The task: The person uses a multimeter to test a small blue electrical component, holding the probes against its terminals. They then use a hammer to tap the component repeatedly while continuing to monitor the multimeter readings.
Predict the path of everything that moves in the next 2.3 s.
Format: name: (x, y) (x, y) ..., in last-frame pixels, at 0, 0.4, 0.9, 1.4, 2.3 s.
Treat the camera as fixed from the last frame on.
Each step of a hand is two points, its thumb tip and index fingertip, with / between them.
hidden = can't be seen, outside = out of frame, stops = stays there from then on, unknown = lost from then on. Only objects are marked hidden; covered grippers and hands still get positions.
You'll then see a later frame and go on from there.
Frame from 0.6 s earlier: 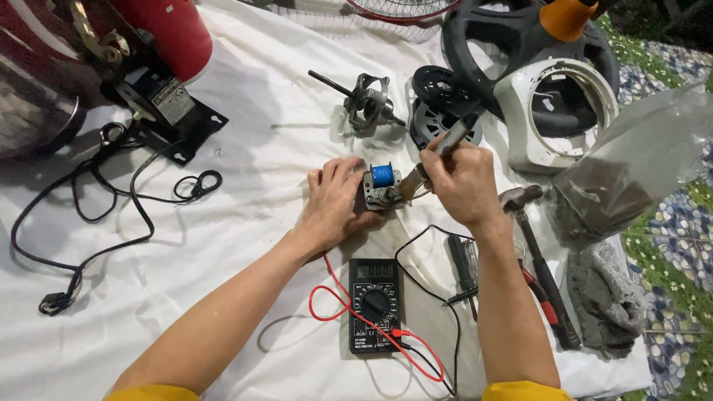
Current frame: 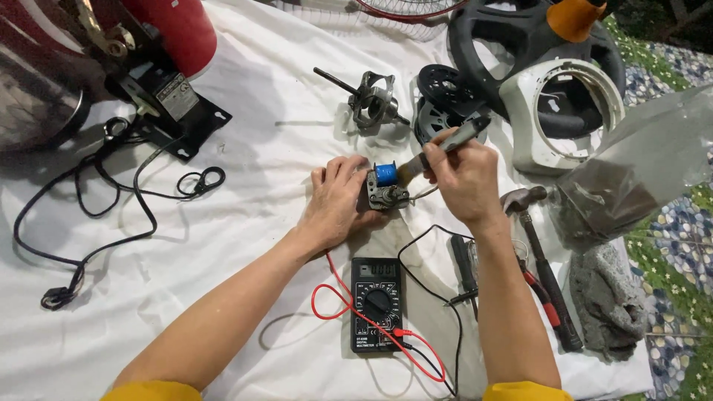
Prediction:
small paintbrush with gray handle: (442, 147) (450, 141) (402, 164) (404, 171) (408, 178)
right hand: (433, 143)/(429, 150) (434, 137)/(431, 140) (388, 159)/(385, 160) (388, 167)/(389, 173) (387, 184)/(389, 187)

